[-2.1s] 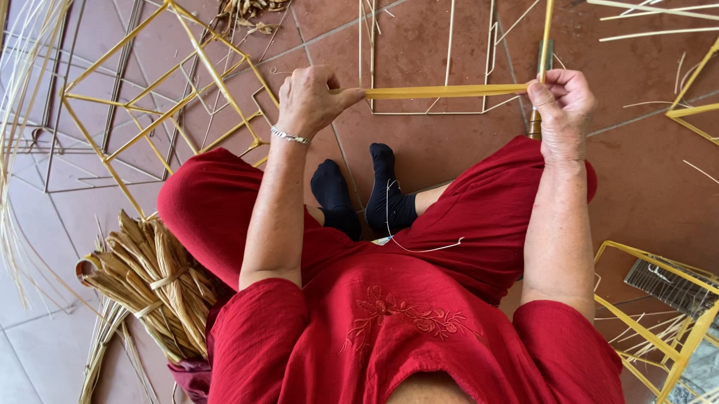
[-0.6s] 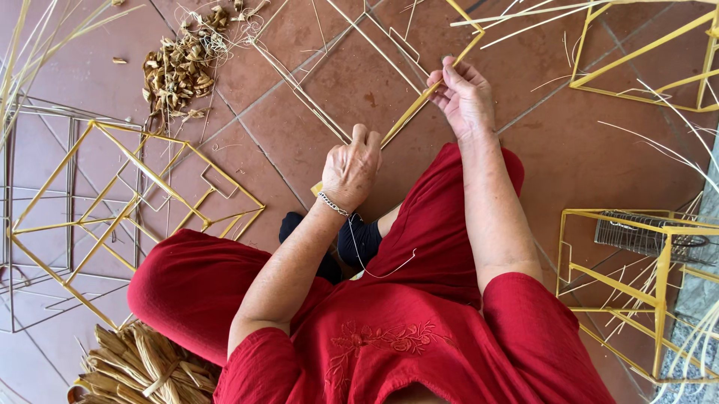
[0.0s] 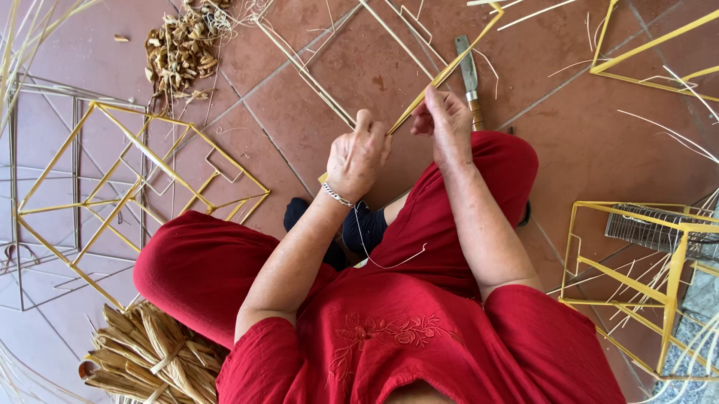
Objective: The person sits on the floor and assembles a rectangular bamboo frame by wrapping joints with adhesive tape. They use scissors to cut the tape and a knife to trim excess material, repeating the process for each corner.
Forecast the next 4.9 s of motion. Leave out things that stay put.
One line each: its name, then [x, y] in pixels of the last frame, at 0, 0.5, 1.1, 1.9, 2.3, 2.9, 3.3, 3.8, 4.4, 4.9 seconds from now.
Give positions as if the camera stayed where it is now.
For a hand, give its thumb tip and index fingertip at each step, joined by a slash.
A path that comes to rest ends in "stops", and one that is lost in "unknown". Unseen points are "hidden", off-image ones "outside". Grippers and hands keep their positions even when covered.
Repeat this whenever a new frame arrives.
rectangular bamboo frame, partly taped: [376, 45] [381, 41] [357, 45] [337, 69] [334, 63] [363, 53] [376, 54] [385, 53] [382, 54] [366, 43]
roll of yellowish adhesive tape: [325, 178] hidden hidden [389, 150] [371, 141] [352, 107] [275, 110] [274, 120] [273, 131] [332, 163]
left hand: [388, 135]/[378, 136] [396, 138]/[388, 130] [405, 143]/[391, 146] [395, 184]/[387, 166] [384, 178]/[374, 158] [362, 114]/[344, 114] [288, 100]/[273, 106] [305, 98]/[266, 97] [342, 123]/[331, 117] [385, 152]/[383, 144]
right hand: [431, 88]/[426, 102] [431, 86]/[427, 90] [427, 85]/[420, 95] [413, 93]/[405, 108] [413, 86]/[405, 101] [441, 84]/[443, 87] [457, 82]/[459, 86] [465, 81]/[465, 86] [481, 47]/[485, 43] [452, 62]/[463, 55]

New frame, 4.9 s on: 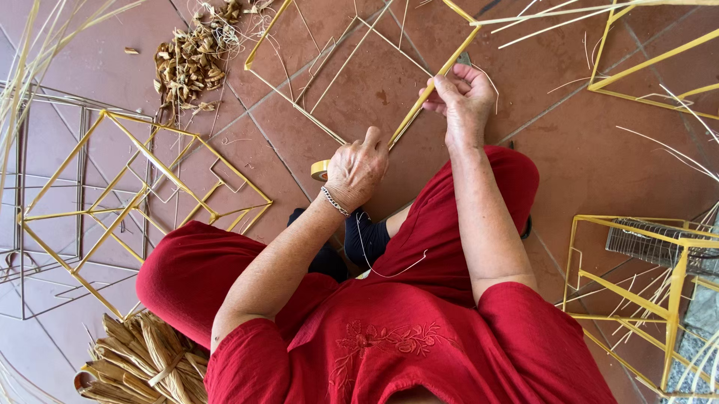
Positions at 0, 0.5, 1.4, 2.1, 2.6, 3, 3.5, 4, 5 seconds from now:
rectangular bamboo frame, partly taped: [359, 56] [358, 48] [338, 50] [339, 83] [332, 79] [346, 72] [368, 70] [379, 67] [384, 47]
roll of yellowish adhesive tape: [326, 171] [327, 172] [348, 158] [394, 155] [365, 155] [353, 132] [293, 141] [286, 138] [273, 132]
left hand: [378, 160]/[375, 153] [386, 151]/[380, 147] [407, 117]/[394, 120] [391, 174]/[386, 159] [386, 189]/[374, 182] [380, 150]/[361, 146] [309, 137]/[310, 138] [302, 104]/[264, 110] [342, 121]/[334, 115]
right hand: [442, 76]/[452, 69] [431, 73]/[449, 63] [430, 22]/[434, 39] [408, 101]/[404, 110] [410, 91]/[405, 101] [414, 107]/[416, 92] [453, 95]/[460, 87] [460, 88]/[467, 83] [427, 81]/[428, 75]

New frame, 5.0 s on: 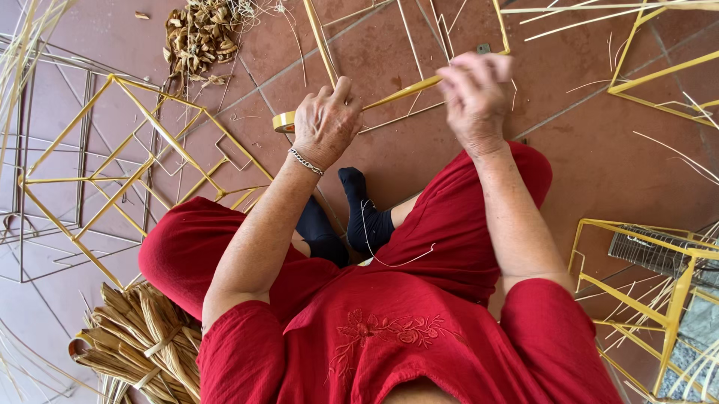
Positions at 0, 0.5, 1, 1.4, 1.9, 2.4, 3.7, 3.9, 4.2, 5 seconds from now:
rectangular bamboo frame, partly taped: [404, 47] [400, 40] [396, 41] [408, 41] [416, 34] [421, 30] [363, 51] [361, 57] [363, 61] [374, 60]
roll of yellowish adhesive tape: [289, 121] [292, 125] [289, 131] [294, 133] [328, 118] [355, 133] [405, 102] [377, 110] [327, 121] hidden
left hand: [356, 116]/[349, 110] [364, 114]/[352, 109] [358, 118]/[349, 114] [366, 111]/[352, 104] [339, 119]/[309, 92] [354, 112]/[347, 119] [407, 113]/[402, 102] [392, 116]/[379, 112] [340, 107]/[332, 124] [302, 111]/[258, 115]
right hand: [443, 84]/[445, 79] [460, 69]/[463, 76] [445, 83]/[442, 78] [414, 84]/[424, 83] [351, 105]/[356, 100] [357, 99]/[365, 96] [449, 78]/[449, 84] [439, 88]/[442, 86] [436, 88]/[445, 86] [442, 77]/[453, 74]

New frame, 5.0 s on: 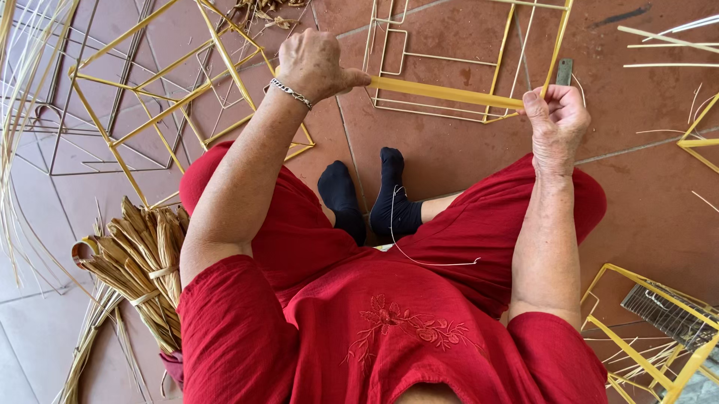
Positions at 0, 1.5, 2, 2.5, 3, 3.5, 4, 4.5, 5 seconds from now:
rectangular bamboo frame, partly taped: [463, 54] [463, 54] [449, 54] [457, 37] [448, 40] [438, 38] [436, 42] [431, 30] [426, 51]
roll of yellowish adhesive tape: hidden [298, 84] [287, 77] [366, 116] [383, 145] [389, 148] [389, 143] [418, 127] [461, 150]
left hand: [369, 87]/[324, 77] [364, 80]/[368, 75] [368, 96]/[353, 88] [426, 139]/[432, 131] [455, 157]/[443, 151] [456, 156]/[445, 158] [459, 154]/[447, 149] [498, 121]/[480, 116] [450, 170]/[449, 148]
right hand: [528, 93]/[540, 92] [394, 141]/[394, 134] [499, 106]/[500, 107] [586, 67]/[599, 55] [576, 28]/[567, 39] [572, 2]/[577, 22] [498, 94]/[484, 103] [507, 79]/[487, 87] [495, 101]/[487, 113]

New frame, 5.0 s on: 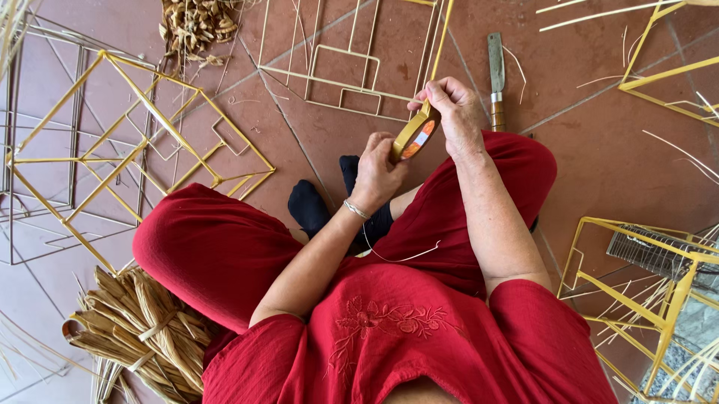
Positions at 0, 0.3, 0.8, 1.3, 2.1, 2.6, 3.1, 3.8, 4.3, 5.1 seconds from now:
rectangular bamboo frame, partly taped: [354, 50] [356, 47] [374, 39] [400, 45] [406, 43] [401, 41] [402, 34] [389, 22] [359, 6] outside
roll of yellowish adhesive tape: [413, 136] [410, 144] [386, 108] [340, 110] hidden hidden [266, 109] [285, 117] [258, 117] [263, 111]
wooden-handled knife: [497, 84] [497, 84] [497, 84] [497, 84] [497, 84] [497, 84] [497, 84] [508, 80] [523, 69] [492, 18]
left hand: [408, 158]/[402, 137] [421, 182]/[420, 155] [408, 133]/[392, 122] [352, 101]/[345, 112] [313, 82]/[284, 84] [308, 75]/[289, 53] [343, 99]/[329, 95] [364, 108]/[350, 109] [336, 93]/[321, 98] [340, 88]/[325, 88]
right hand: [432, 82]/[427, 95] [434, 77]/[428, 91] [452, 88]/[451, 73] [475, 81]/[476, 78] [485, 72]/[488, 71] [483, 70]/[485, 70] [495, 65]/[517, 56] [488, 132]/[501, 121] [525, 101]/[528, 97] [480, 68]/[491, 46]

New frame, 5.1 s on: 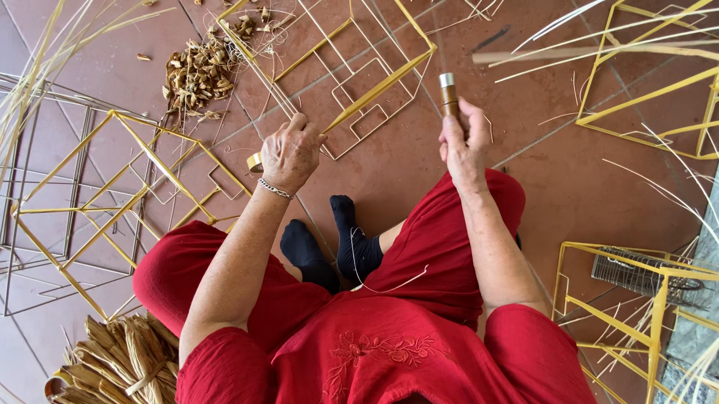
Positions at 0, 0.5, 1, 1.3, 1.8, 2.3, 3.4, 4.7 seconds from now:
rectangular bamboo frame, partly taped: [328, 65] [329, 68] [331, 69] [333, 67] [348, 69] [356, 70] [364, 58] [370, 64]
roll of yellowish adhesive tape: [257, 162] [258, 163] [263, 162] [263, 162] [260, 159] [265, 158] [271, 159] [316, 149]
wooden-handled knife: [447, 82] [459, 82] [448, 89] [432, 101] [388, 135] stops
left hand: [326, 139]/[313, 139] [323, 140]/[314, 137] [318, 142]/[326, 126] [318, 142]/[326, 129] [317, 136]/[322, 129] [325, 131]/[327, 123] [328, 125]/[320, 125] [309, 136]/[312, 153]
right hand: [448, 118]/[455, 100] [454, 107]/[468, 90] [434, 95]/[437, 97] [403, 73]/[400, 68] [406, 80]/[399, 67] [364, 95]/[370, 99] [392, 90]/[385, 86] [315, 118]/[327, 119]

